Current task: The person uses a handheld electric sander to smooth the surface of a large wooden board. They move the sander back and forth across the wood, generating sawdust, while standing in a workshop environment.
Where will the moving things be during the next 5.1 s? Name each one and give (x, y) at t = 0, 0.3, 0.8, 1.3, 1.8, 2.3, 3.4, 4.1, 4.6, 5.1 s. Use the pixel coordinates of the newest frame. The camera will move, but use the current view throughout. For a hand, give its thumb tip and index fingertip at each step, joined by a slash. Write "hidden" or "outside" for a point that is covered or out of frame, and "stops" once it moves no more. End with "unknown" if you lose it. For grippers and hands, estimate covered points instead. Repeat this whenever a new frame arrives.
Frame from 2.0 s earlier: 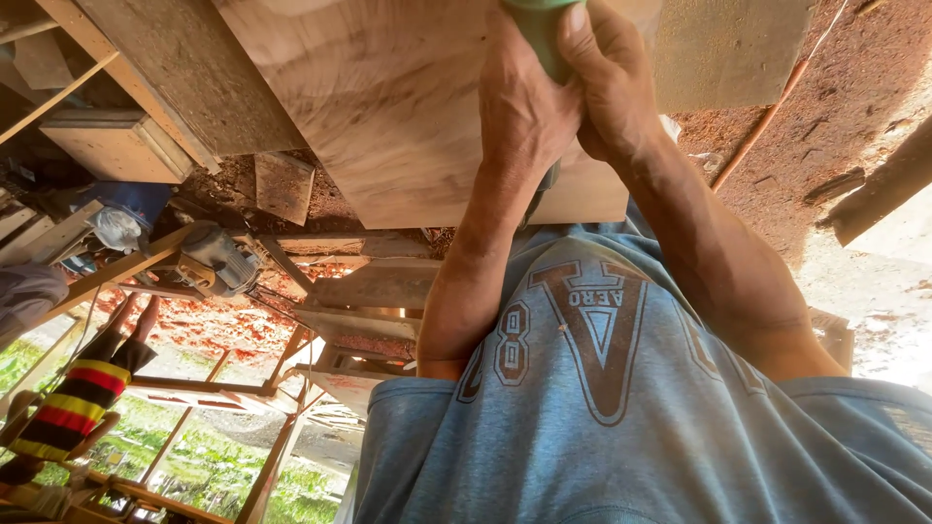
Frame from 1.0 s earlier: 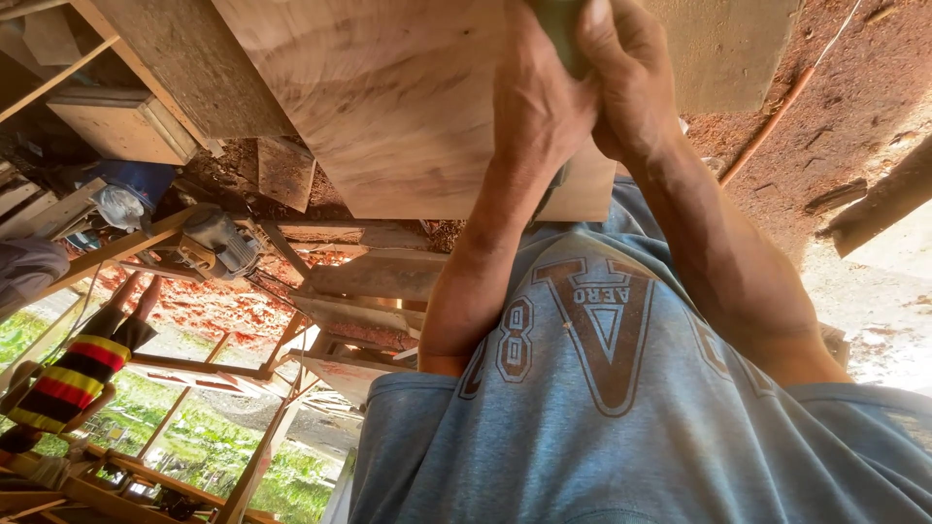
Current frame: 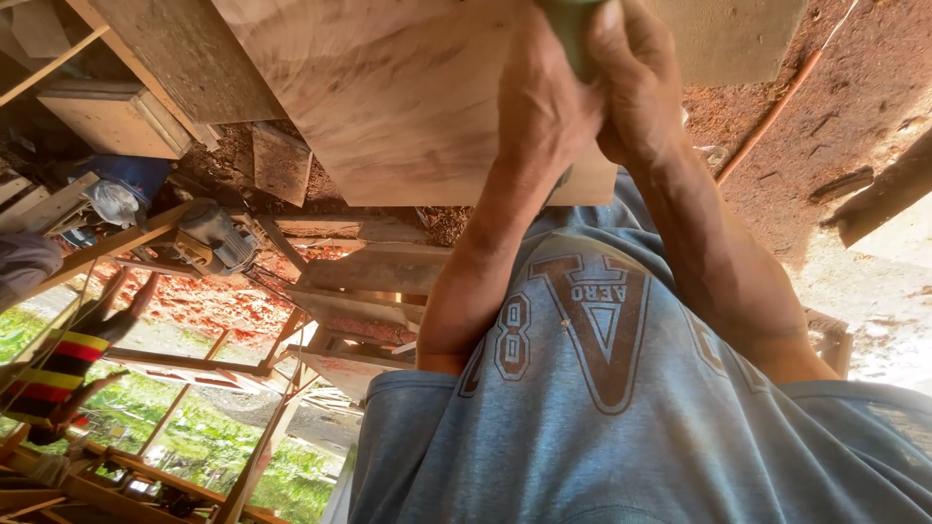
green electric sander: (577, 36) (561, 16) (368, 29) (266, 50) (243, 76) (328, 61) (459, 65) (598, 60) (398, 33) outside
left hand: (623, 27)/outside (606, 18)/outside (402, 18)/outside (302, 25)/outside (275, 59)/(241, 43) (366, 72)/(301, 24) (496, 62)/(455, 44) (629, 92)/(568, 17) (444, 27)/(399, 12) outside
right hand: (598, 13)/(556, 7) outside/(543, 0) (346, 3)/(344, 6) (218, 27)/(242, 28) (204, 61)/(223, 49) (300, 52)/(314, 58) (470, 55)/(449, 46) (615, 60)/(581, 60) (399, 11)/(401, 23) outside

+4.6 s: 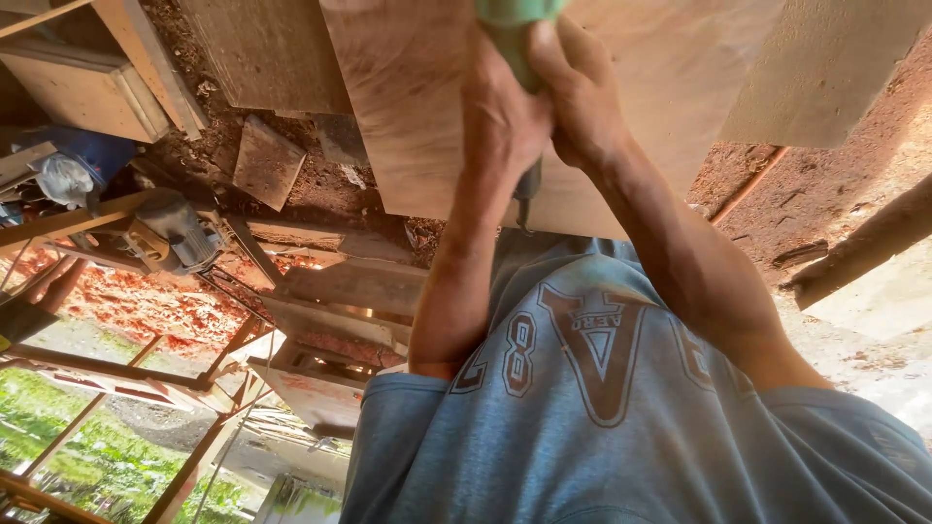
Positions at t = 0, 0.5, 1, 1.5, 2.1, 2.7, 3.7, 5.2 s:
green electric sander: (514, 47) outside outside outside outside outside outside outside
left hand: (562, 49)/(513, 27) outside outside outside outside outside outside outside
right hand: (536, 25)/(516, 38) outside outside outside outside outside outside outside

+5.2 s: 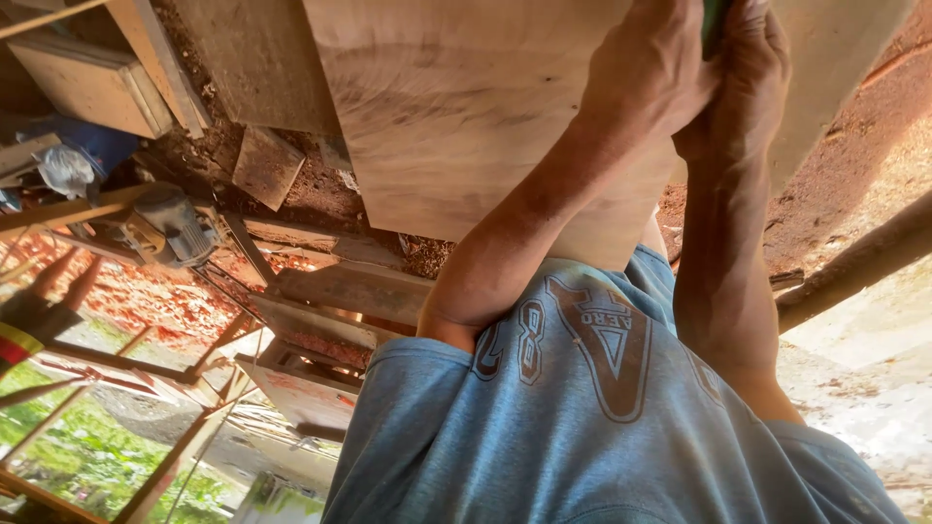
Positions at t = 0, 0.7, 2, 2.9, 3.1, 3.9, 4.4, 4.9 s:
green electric sander: (714, 23) (522, 10) (320, 31) (543, 43) (597, 47) (681, 84) (505, 70) (379, 69)
left hand: (723, 47)/(690, 17) (540, 23)/outside (350, 13)/outside (591, 40)/(544, 1) (646, 51)/(595, 6) (695, 114)/(649, 32) (535, 91)/(489, 41) (415, 57)/(370, 21)
right hand: outside/(712, 21) outside (301, 1)/outside (569, 19)/(531, 3) (635, 26)/(588, 5) (708, 89)/(669, 61) (509, 57)/(485, 42) (369, 50)/(363, 41)

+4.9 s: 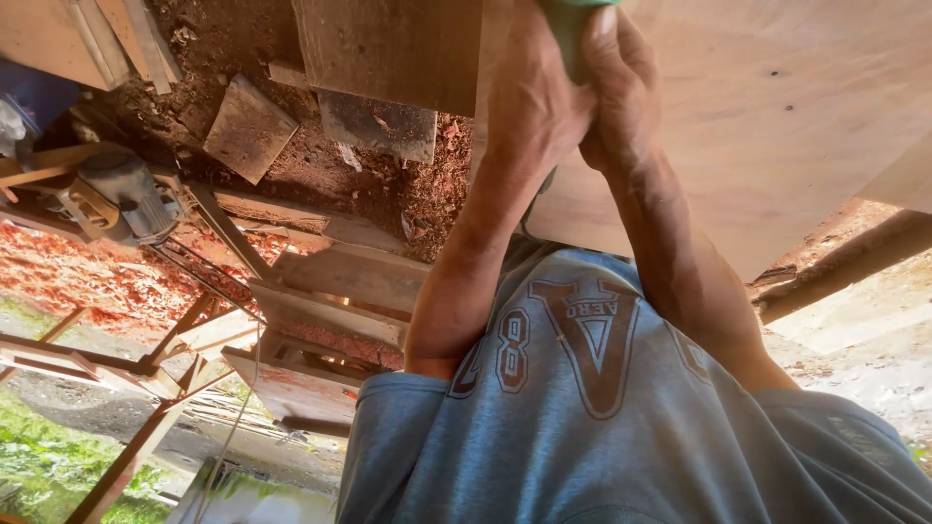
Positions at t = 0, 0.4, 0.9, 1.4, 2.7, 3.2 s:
green electric sander: (569, 39) (498, 45) (603, 89) (798, 120) (680, 118) (531, 122)
left hand: (619, 29)/outside (545, 30)/(491, 1) (656, 94)/(599, 52) (862, 141)/(799, 77) (703, 141)/(650, 71) (572, 117)/(520, 78)
right hand: (602, 15)/(554, 1) (522, 21)/(485, 6) (641, 80)/(589, 59) (870, 124)/(791, 89) (714, 116)/(670, 101) (551, 120)/(518, 95)

